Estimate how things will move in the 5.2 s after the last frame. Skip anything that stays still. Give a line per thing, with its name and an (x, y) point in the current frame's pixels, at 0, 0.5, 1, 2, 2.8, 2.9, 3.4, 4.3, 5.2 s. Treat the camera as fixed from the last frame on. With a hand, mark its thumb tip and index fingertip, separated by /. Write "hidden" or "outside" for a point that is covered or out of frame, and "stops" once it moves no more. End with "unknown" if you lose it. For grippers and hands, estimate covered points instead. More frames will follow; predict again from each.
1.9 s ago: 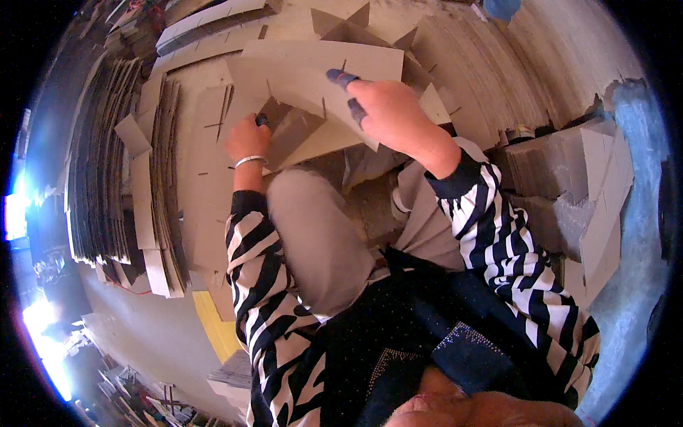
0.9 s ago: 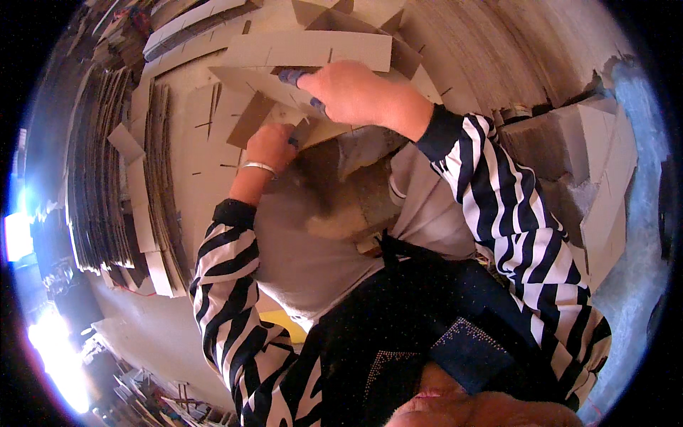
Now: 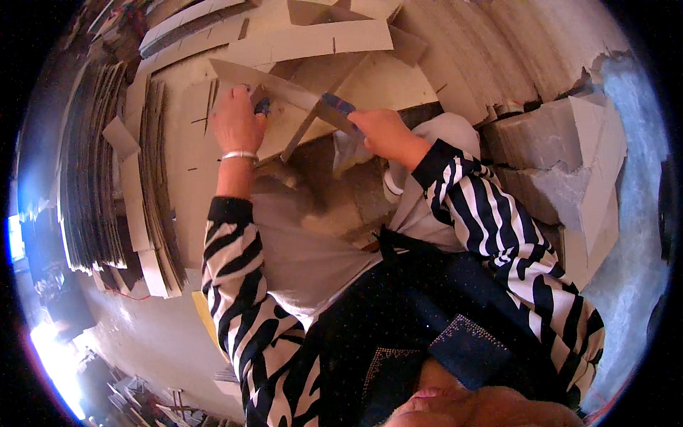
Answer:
cardboard divider grid: (315, 73) (304, 78) (309, 76) (310, 83) (308, 77) (310, 76) (319, 74) (314, 73) (75, 103)
short slotted cardboard strip: (293, 96) (298, 107) (303, 115) (291, 124) (290, 117) (292, 116) (285, 117) (284, 115) hidden
short slotted cardboard strip: (309, 41) (309, 41) (303, 36) (331, 46) (321, 54) (323, 55) (323, 58) (323, 61) hidden
left hand: (257, 111)/(251, 100) (242, 124)/(240, 115) (264, 93)/(259, 83) (256, 101)/(254, 95) (316, 106)/(311, 100) (314, 104)/(309, 99) (266, 81)/(263, 72) (257, 77)/(252, 59) (107, 154)/(89, 129)
right hand: (362, 133)/(354, 124) (358, 138)/(349, 128) (343, 33)/(336, 25) (372, 56)/(362, 44) (364, 67)/(345, 56) (364, 67)/(345, 57) (362, 90)/(348, 75) (366, 77)/(359, 71) (459, 102)/(468, 86)

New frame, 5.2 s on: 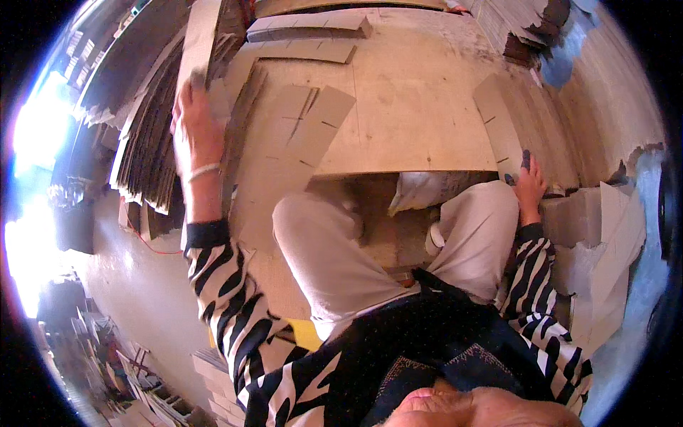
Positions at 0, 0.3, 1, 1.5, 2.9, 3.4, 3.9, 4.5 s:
cardboard divider grid: (201, 48) (217, 137) (203, 141) stops
short slotted cardboard strip: (499, 126) (505, 127) (404, 103) (345, 91) (360, 103) (364, 105) (406, 98) (430, 90)
long slotted cardboard strip: (307, 149) (307, 149) (311, 156) (312, 159) (379, 146) (387, 142) (387, 144) (398, 129)
long slotted cardboard strip: (272, 149) (272, 149) (272, 149) (272, 149) (278, 133) (326, 138) (359, 126) (368, 118)
short slotted cardboard strip: hidden hidden hidden hidden hidden hidden (499, 129) (511, 103)
left hand: (206, 110)/(200, 79) (220, 167)/(218, 151) (329, 170)/(322, 151) (322, 149)/(321, 150) (282, 144)/(279, 138) (322, 124)/(322, 119) (327, 123)/(322, 108) (329, 146)/(327, 133)
right hand: (514, 179)/(525, 166) (531, 174)/(535, 161) (437, 130)/(434, 121) (402, 135)/(397, 129) (406, 138)/(394, 125) (411, 135)/(400, 125) (434, 122)/(430, 113) (529, 151)/(532, 139)

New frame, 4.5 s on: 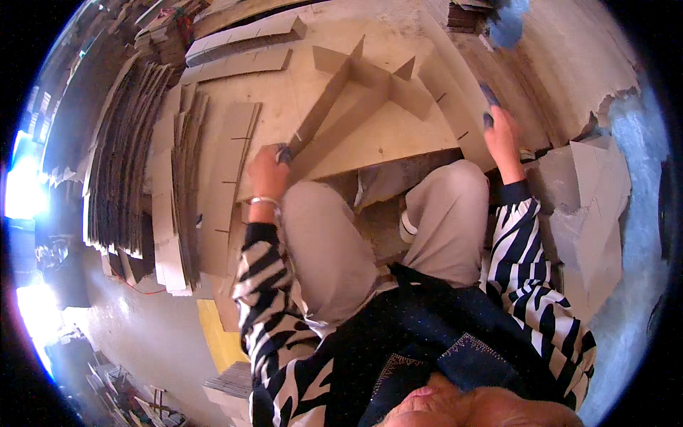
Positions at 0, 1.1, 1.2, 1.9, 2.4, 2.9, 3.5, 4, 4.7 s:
short slotted cardboard strip: (374, 77) (371, 75) (373, 76) (370, 74) (372, 70) (374, 78) (368, 73) (347, 59) hidden
long slotted cardboard strip: (347, 123) (335, 139) (333, 142) (349, 127) (347, 140) (350, 135) (355, 130) (330, 125) (163, 183)
long slotted cardboard strip: (313, 120) (296, 111) (296, 113) (309, 101) (310, 108) (314, 106) (313, 105) hidden hidden
short slotted cardboard strip: (461, 75) (307, 131) (307, 136) (311, 152) (312, 159) (315, 156) (311, 157) hidden hidden
short slotted cardboard strip: hidden (445, 104) (445, 104) (461, 89) (356, 82) (341, 97) (349, 106) hidden hidden
left hand: (281, 154)/(277, 142) (283, 136)/(275, 130) (296, 156)/(293, 149) (288, 125)/(285, 120) (288, 126)/(286, 124) (288, 127)/(286, 124) (270, 126)/(265, 119) (326, 131)/(323, 102) (177, 212)/(172, 195)
right hand: (488, 120)/(489, 108) (334, 141)/(320, 129) (344, 156)/(329, 142) (492, 125)/(490, 108) (396, 96)/(391, 83) (385, 131)/(376, 121) (402, 95)/(400, 87) (401, 94)/(400, 84) (487, 110)/(494, 106)

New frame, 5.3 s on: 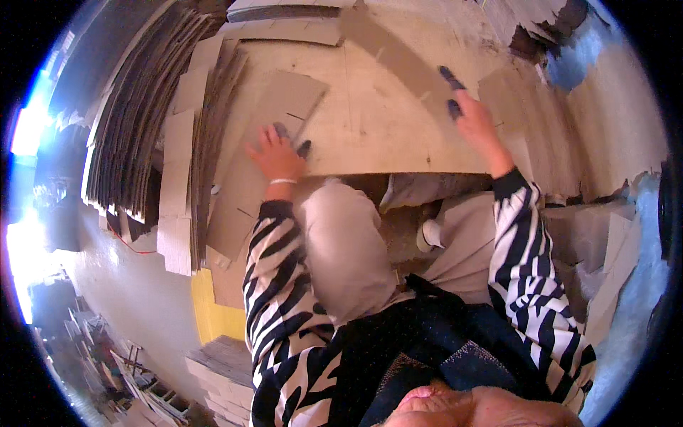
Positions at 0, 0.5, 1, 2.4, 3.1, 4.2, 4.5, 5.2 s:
short slotted cardboard strip: (406, 66) (368, 65) (339, 85) (383, 60) (365, 101) (425, 94) stops
long slotted cardboard strip: (267, 155) (312, 146) (342, 137) (388, 136) (393, 142) (396, 148) (398, 150) (400, 144)
long slotted cardboard strip: hidden (279, 143) (279, 143) (285, 136) (324, 130) (368, 133) (370, 138) (371, 120)
long slotted cardboard strip: hidden (330, 121) (335, 150) (335, 150) (335, 150) (303, 149) (311, 163) (267, 154)
left hand: (297, 149)/(283, 135) (315, 156)/(312, 152) (340, 129)/(338, 128) (277, 134)/(278, 131) (312, 114)/(316, 115) (290, 161)/(291, 150) (300, 181)/(299, 171) (289, 169)/(280, 146)
right hand: (459, 111)/(454, 97) (421, 122)/(415, 111) (404, 129)/(394, 119) (435, 113)/(430, 102) (419, 135)/(407, 126) (460, 123)/(453, 105) (458, 126)/(449, 108) (496, 133)/(506, 111)

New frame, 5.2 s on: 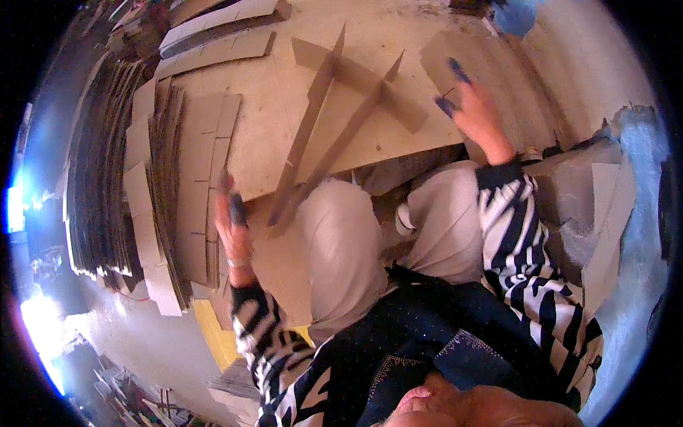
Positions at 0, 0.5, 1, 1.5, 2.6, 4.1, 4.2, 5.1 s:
short slotted cardboard strip: (361, 79) (370, 60) (362, 60) (378, 57) (386, 51) (369, 55) stops
long slotted cardboard strip: (344, 139) (341, 122) (313, 151) (339, 137) (362, 128) (343, 139) (342, 139) (350, 137)
long slotted cardboard strip: (307, 123) (301, 107) (280, 123) (299, 95) (313, 95) (295, 100) (294, 101) (304, 101)
short slotted cardboard strip: (454, 85) (456, 65) (302, 121) (302, 122) (314, 127) (301, 152) (301, 152) (314, 150)
short slotted cardboard strip: hidden hidden hidden (464, 93) (464, 93) (355, 76) (354, 77) (343, 93)
left hand: (237, 195)/(225, 175) (258, 161)/(260, 150) (258, 156)/(254, 150) (281, 131)/(275, 124) (279, 131)/(275, 114) (276, 121)/(273, 114) (276, 121)/(273, 114) (284, 117)/(281, 112)
right hand: (448, 100)/(454, 73) (490, 110)/(484, 92) (344, 122)/(339, 110) (356, 143)/(348, 135) (375, 161)/(363, 149) (407, 105)/(405, 91) (408, 108)/(403, 93) (397, 125)/(387, 114)

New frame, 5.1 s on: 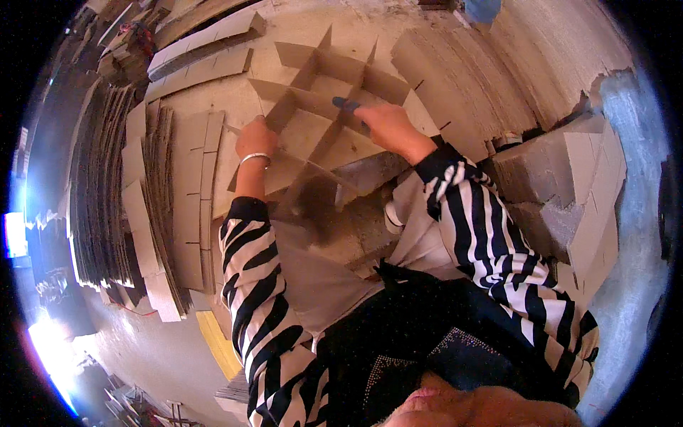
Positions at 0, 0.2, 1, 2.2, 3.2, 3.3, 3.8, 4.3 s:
long slotted cardboard strip: (324, 144) (321, 139) (127, 97) (131, 211) stops
long slotted cardboard strip: (208, 197) (208, 197) (208, 197) (216, 176) (297, 155) (291, 159) (280, 163) (297, 158)
short slotted cardboard strip: hidden hidden (431, 83) (270, 98) (285, 103) (280, 109) (248, 119) (270, 127)
long slotted cardboard strip: hidden hidden hidden (195, 193) (202, 188) (204, 187) (234, 165) (247, 160)
left hand: (263, 132)/(260, 128) (247, 125)/(238, 119) (163, 147)/(156, 119) (230, 182)/(226, 180) (216, 185)/(204, 184) (217, 186)/(209, 186) (230, 160)/(228, 157) (236, 152)/(234, 145)
right hand: (368, 127)/(357, 118) (366, 100)/(360, 92) (471, 130)/(477, 114) (329, 130)/(325, 123) (341, 127)/(330, 118) (336, 130)/(324, 121) (313, 140)/(300, 134) (326, 136)/(318, 132)

